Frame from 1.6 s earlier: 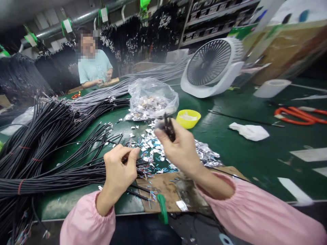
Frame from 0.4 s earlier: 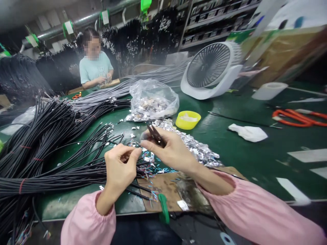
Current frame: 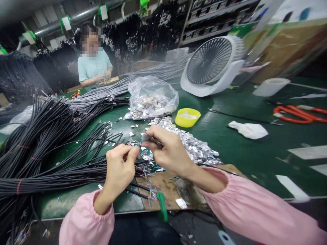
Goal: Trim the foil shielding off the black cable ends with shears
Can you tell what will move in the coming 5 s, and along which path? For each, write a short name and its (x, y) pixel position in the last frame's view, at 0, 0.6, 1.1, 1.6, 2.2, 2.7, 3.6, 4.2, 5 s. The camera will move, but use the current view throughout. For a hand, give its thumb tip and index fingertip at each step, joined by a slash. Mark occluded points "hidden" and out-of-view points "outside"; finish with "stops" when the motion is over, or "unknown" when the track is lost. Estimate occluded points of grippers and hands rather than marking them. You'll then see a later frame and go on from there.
small dark thread shears: (155, 142) (160, 138) (155, 144) (156, 139) (162, 142) (158, 155) (161, 148) (157, 137) (160, 155)
left hand: (136, 146)/(140, 159) (134, 145)/(138, 157) (133, 145)/(138, 161) (132, 146)/(137, 159) (135, 148)/(136, 153) (137, 148)/(138, 155) (136, 148)/(134, 154) (140, 153)/(137, 156) (140, 143)/(135, 162)
right hand: (140, 139)/(148, 143) (142, 138)/(145, 145) (144, 141)/(141, 143) (141, 137)/(146, 145) (145, 140)/(150, 152) (148, 144)/(143, 149) (144, 144)/(145, 150) (144, 144)/(145, 151) (145, 146)/(138, 143)

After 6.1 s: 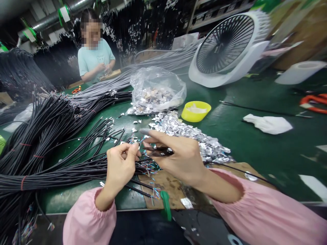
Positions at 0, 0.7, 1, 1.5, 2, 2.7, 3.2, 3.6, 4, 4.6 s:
small dark thread shears: (161, 150) (162, 150) (169, 147) (165, 148) (167, 150) (167, 151) (166, 149) (168, 145) (166, 140) (150, 129)
black cable with foil-shielded end: (126, 154) (125, 153) (122, 151) (117, 151) (120, 153) (122, 150) (122, 150) (120, 155) (123, 156) (123, 154)
left hand: (139, 143)/(140, 156) (137, 141)/(139, 156) (135, 141)/(136, 150) (128, 145)/(127, 149) (128, 149)/(131, 150) (125, 149)/(131, 152) (128, 147)/(134, 157) (135, 146)/(134, 155) (137, 149)/(136, 153) (135, 145)/(132, 153)
right hand: (152, 144)/(139, 135) (150, 143)/(140, 134) (151, 142)/(145, 134) (143, 141)/(136, 144) (142, 142)/(135, 151) (141, 142)/(136, 150) (144, 141)/(137, 145) (144, 140)/(145, 141) (144, 145)/(147, 146) (135, 139)/(140, 140)

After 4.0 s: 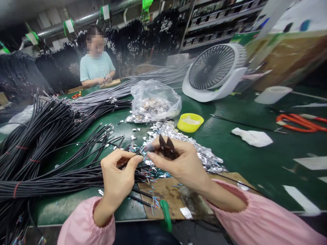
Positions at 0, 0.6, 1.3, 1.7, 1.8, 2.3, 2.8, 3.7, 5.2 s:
small dark thread shears: (168, 148) (153, 137) (163, 144) (157, 149) (157, 149) (165, 146) (160, 127) (152, 148) (157, 150)
black cable with foil-shielded end: hidden hidden hidden hidden hidden hidden (95, 145) (117, 156) (114, 159)
left hand: (139, 156)/(138, 160) (137, 152)/(134, 160) (131, 150)/(134, 163) (133, 149)/(136, 165) (132, 149)/(136, 166) (132, 146)/(135, 161) (97, 146)/(100, 149) (126, 152)/(129, 151) (124, 150)/(127, 156)
right hand: (147, 152)/(149, 153) (139, 146)/(143, 147) (141, 143)/(148, 151) (145, 145)/(145, 153) (143, 147)/(147, 155) (138, 149)/(138, 137) (145, 127)/(135, 125) (136, 146)/(133, 144) (136, 146)/(131, 145)

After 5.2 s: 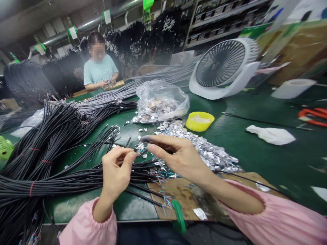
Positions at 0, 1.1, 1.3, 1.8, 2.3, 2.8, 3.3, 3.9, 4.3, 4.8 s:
small dark thread shears: (168, 149) (158, 148) (162, 141) (172, 152) (166, 151) (161, 142) (167, 155) (171, 157) stops
black cable with foil-shielded end: (123, 159) (128, 158) (129, 162) (129, 161) (129, 160) (130, 164) (128, 161) (129, 163) (129, 164) (128, 161)
left hand: (133, 150)/(137, 155) (136, 151)/(140, 161) (142, 155)/(143, 168) (141, 157)/(143, 155) (141, 154)/(141, 157) (142, 159)/(143, 159) (136, 156)/(139, 152) (135, 158)/(142, 155) (136, 157)/(142, 156) (136, 156)/(136, 155)
right hand: (145, 146)/(140, 145) (144, 148)/(145, 154) (147, 138)/(149, 142) (151, 150)/(154, 157) (148, 145)/(152, 156) (146, 150)/(152, 156) (148, 153)/(145, 149) (149, 152)/(141, 158) (149, 153)/(140, 158) (149, 150)/(141, 156)

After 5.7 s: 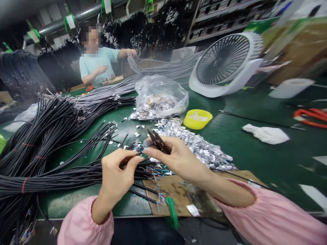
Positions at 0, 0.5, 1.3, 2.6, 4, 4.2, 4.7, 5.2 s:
small dark thread shears: (159, 143) (151, 137) (154, 143) (156, 154) (166, 149) (166, 151) (168, 153) (161, 159)
black cable with foil-shielded end: (127, 161) (126, 158) (127, 159) (126, 160) (121, 158) (119, 158) (120, 159) (124, 161)
left hand: (138, 156)/(140, 157) (133, 148)/(137, 158) (133, 151)/(137, 163) (136, 153)/(139, 160) (130, 150)/(133, 154) (123, 153)/(125, 151) (124, 154)/(128, 155) (138, 155)/(137, 161)
right hand: (140, 150)/(147, 152) (136, 144)/(141, 144) (138, 143)/(144, 154) (143, 142)/(149, 155) (145, 142)/(141, 136) (146, 144)/(139, 143) (149, 144)/(141, 147) (155, 151)/(142, 155)

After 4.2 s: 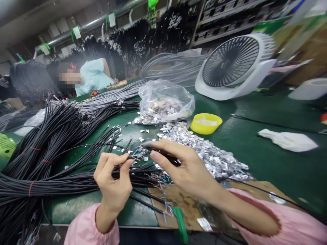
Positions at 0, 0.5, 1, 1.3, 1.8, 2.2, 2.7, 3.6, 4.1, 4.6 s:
small dark thread shears: (171, 158) (173, 161) (166, 166) (166, 157) (172, 163) (171, 163) (173, 153) (171, 149) (204, 131) (181, 158)
black cable with foil-shielded end: (122, 164) (124, 165) (128, 167) (128, 165) (132, 163) (131, 164) (128, 167) (128, 167) (129, 169) (130, 170)
left hand: (127, 159)/(129, 157) (128, 160)/(132, 161) (142, 162)/(141, 167) (133, 159)/(134, 163) (135, 160)/(135, 164) (136, 161)/(136, 164) (135, 158)/(141, 167) (136, 159)/(140, 175) (139, 162)/(143, 167) (141, 162)/(143, 165)
right hand: (149, 151)/(143, 149) (153, 151)/(145, 153) (160, 158)/(147, 161) (150, 154)/(147, 143) (151, 152)/(145, 158) (150, 153)/(144, 158) (152, 146)/(152, 152) (155, 141)/(160, 149) (171, 130)/(177, 137) (156, 154)/(157, 162)

